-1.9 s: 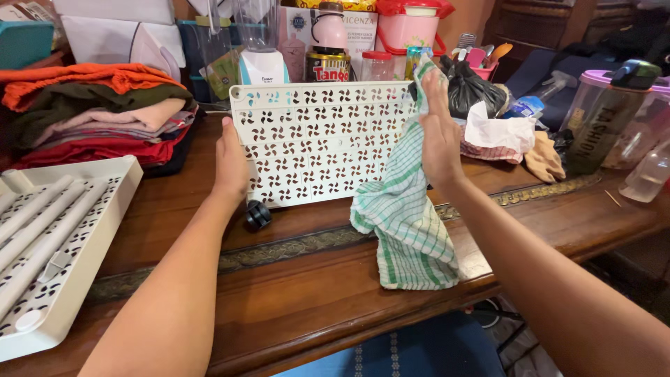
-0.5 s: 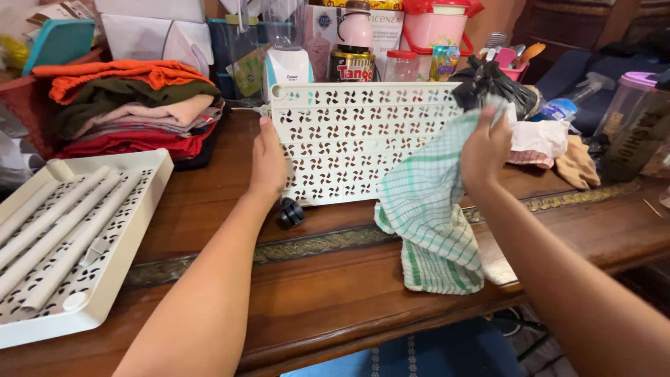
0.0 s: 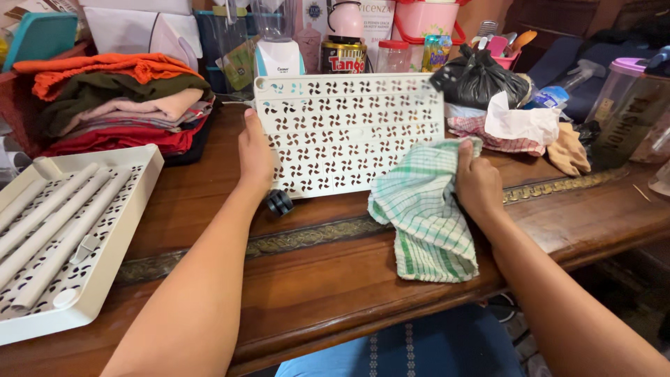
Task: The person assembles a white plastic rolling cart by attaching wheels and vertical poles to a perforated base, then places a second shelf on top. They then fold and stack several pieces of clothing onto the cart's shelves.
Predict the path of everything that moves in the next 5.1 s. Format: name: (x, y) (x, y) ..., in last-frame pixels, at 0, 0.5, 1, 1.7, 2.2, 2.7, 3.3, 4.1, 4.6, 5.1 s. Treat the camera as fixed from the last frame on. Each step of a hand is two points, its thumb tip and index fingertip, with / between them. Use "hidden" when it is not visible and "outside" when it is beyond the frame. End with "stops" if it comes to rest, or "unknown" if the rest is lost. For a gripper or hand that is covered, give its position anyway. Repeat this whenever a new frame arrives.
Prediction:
white perforated cart base tray with wheels: (351, 134) (339, 134) (240, 99) (191, 95) (174, 59) (170, 59) (181, 56) (180, 61) (180, 63) (183, 69)
green and white checked cloth: (424, 209) (422, 214) (433, 210) (311, 247) (406, 170) (415, 165) (331, 147) (274, 148) (348, 153) (372, 158)
left hand: (249, 110)/(278, 118) (238, 111)/(267, 117) (228, 69)/(211, 99) (170, 64)/(166, 88) (119, 24)/(140, 48) (104, 18)/(117, 35) (122, 23)/(139, 49) (120, 42)/(145, 57) (125, 44)/(150, 60) (125, 46)/(149, 64)
right hand: (462, 143)/(463, 173) (454, 164)/(463, 176) (477, 165)/(516, 147) (285, 216)/(302, 175) (397, 145)/(399, 140) (393, 150)/(402, 145) (312, 129)/(316, 128) (251, 133)/(251, 130) (322, 136)/(327, 126) (350, 151)/(345, 142)

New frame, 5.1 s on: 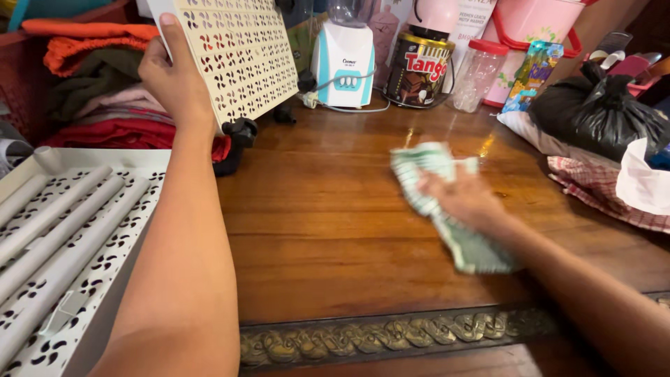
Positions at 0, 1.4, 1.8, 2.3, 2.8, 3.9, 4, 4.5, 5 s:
white perforated cart base tray with wheels: (236, 58) (190, 29) (206, 37) (233, 91) (328, 172) (368, 226) stops
green and white checked cloth: (450, 206) (311, 150) (348, 200) (421, 299) (480, 335) (494, 356) (493, 352) (483, 273) (494, 289)
black caster wheel: (284, 113) (283, 112) (322, 148) (396, 231) (521, 258) (505, 250) (500, 248) hidden hidden
left hand: (164, 17)/(193, 43) (131, 29)/(162, 44) (138, 39)/(160, 47) (144, 78)/(185, 69) (230, 170)/(273, 167) (530, 231)/(516, 217) (510, 227)/(505, 220) (467, 222)/(487, 233) (478, 254)/(481, 232)
right hand: (424, 192)/(416, 175) (272, 117)/(288, 101) (310, 152)/(330, 140) (377, 233)/(398, 216) (478, 240)/(501, 221) (524, 240)/(495, 239) (533, 239)/(515, 232) (506, 244)/(513, 221) (513, 251)/(531, 223)

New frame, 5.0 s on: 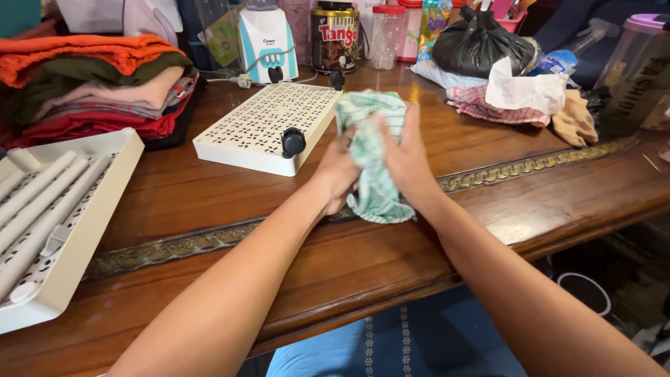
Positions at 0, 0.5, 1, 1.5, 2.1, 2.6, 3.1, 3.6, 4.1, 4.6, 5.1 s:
green and white checked cloth: (374, 157) (374, 158) (378, 164) (391, 143) (376, 170) (373, 158) (386, 162) (387, 164) (388, 167) (408, 150) (390, 169)
black caster wheel: hidden hidden hidden (360, 122) (370, 130) (369, 141) (368, 151) (376, 154) (376, 150) (358, 124) (325, 102)
left hand: (370, 145)/(376, 135) (370, 146)/(363, 130) (370, 130)/(368, 135) (363, 137)/(354, 112) (370, 132)/(366, 132) (368, 153)/(343, 116) (376, 167)/(361, 111) (379, 167)/(362, 107) (381, 160)/(366, 113) (344, 112)/(359, 120) (304, 76)/(323, 102)
right hand: (375, 126)/(386, 107) (388, 119)/(390, 121) (387, 131)/(385, 118) (411, 114)/(407, 110) (384, 125)/(372, 120) (366, 138)/(370, 123) (379, 135)/(374, 129) (377, 131)/(368, 132) (387, 134)/(372, 135) (406, 130)/(440, 115) (318, 115)/(320, 82)

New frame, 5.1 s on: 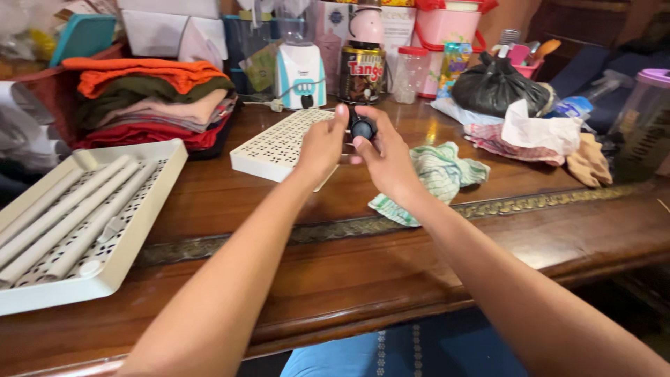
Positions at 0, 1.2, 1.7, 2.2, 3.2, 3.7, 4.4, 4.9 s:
white perforated cart base tray with wheels: (288, 143) (325, 151) (327, 152) (328, 153) (327, 152) (322, 148) stops
black caster wheel: (361, 129) (362, 163) (347, 172) (345, 172) (348, 174) (349, 173) (351, 172) (348, 168)
left hand: (345, 106)/(358, 129) (327, 185)/(333, 163) (332, 191)/(334, 171) (329, 197)/(333, 171) (326, 197)/(333, 170) (334, 201)/(334, 167) stops
right hand: (355, 139)/(359, 112) (355, 154)/(356, 159) (344, 175)/(333, 169) (343, 181)/(336, 173) (345, 191)/(337, 172) (328, 168)/(360, 173) (339, 159)/(360, 150) (341, 180)/(345, 162)

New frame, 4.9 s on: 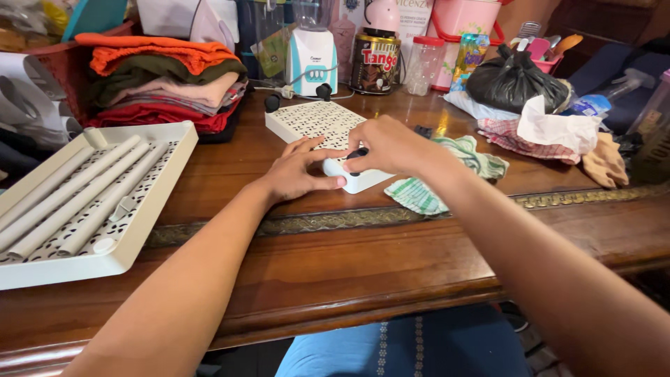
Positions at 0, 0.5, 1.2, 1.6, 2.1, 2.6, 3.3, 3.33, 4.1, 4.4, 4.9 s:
white perforated cart base tray with wheels: (329, 136) (330, 132) (336, 136) (335, 137) (334, 134) (330, 136) (331, 136) (331, 137) (340, 137) (338, 135) (310, 103)
black caster wheel: (356, 158) (355, 158) (355, 158) (353, 160) (359, 155) (356, 155) (361, 161) (361, 161) (354, 159) (346, 157) (365, 92)
left hand: (340, 188)/(341, 155) (348, 180)/(341, 172) (338, 181)/(342, 167) (352, 178)/(341, 165) (356, 177)/(342, 162) (357, 175)/(340, 166) (354, 179)/(341, 163) (353, 179)/(341, 164) (333, 164)/(321, 136) (308, 135)/(299, 129) (330, 110)/(330, 106)
right hand: (349, 171)/(353, 152) (334, 146)/(347, 158) (336, 166)/(346, 156) (359, 148)/(353, 141) (361, 164)/(358, 147) (369, 154)/(349, 139) (345, 147)/(373, 147) (348, 143)/(374, 147) (350, 194)/(368, 150) (347, 192)/(365, 162) (349, 131)/(370, 126)

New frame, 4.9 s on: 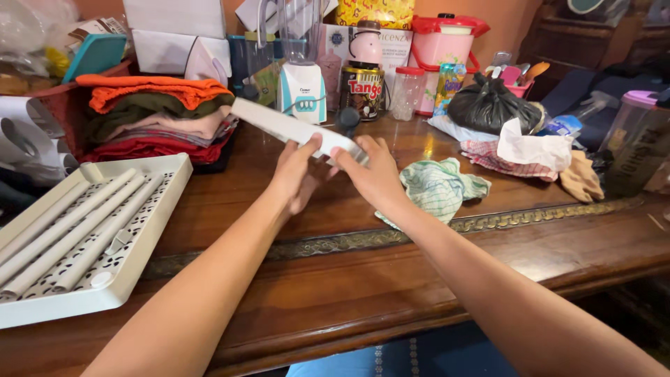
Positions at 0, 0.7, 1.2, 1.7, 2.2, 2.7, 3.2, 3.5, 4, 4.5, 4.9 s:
white perforated cart base tray with wheels: (298, 131) (331, 123) (290, 149) (278, 148) (278, 148) (278, 148) (278, 148) (278, 148) (278, 148) (278, 148) (272, 147)
green and white checked cloth: (438, 190) (438, 190) (430, 197) (404, 204) (409, 192) (376, 146) (388, 130) (362, 126) (385, 157) (395, 161) (292, 187)
left hand: (316, 137)/(317, 133) (357, 188)/(360, 147) (294, 203)/(303, 170) (410, 181)/(406, 170) (384, 165)/(385, 144) (379, 145)/(364, 131) (381, 141)/(361, 135) (378, 137)/(358, 131) (396, 141)/(378, 124) (368, 141)/(365, 138) (225, 148)/(222, 148)
right hand: (335, 157)/(355, 151) (381, 135)/(374, 138) (410, 166)/(434, 157) (402, 188)/(393, 176) (400, 191)/(395, 178) (377, 171)/(369, 156) (372, 147)/(375, 136) (365, 150)/(360, 135) (376, 181)/(373, 149) (410, 137)/(402, 150) (285, 191)/(287, 168)

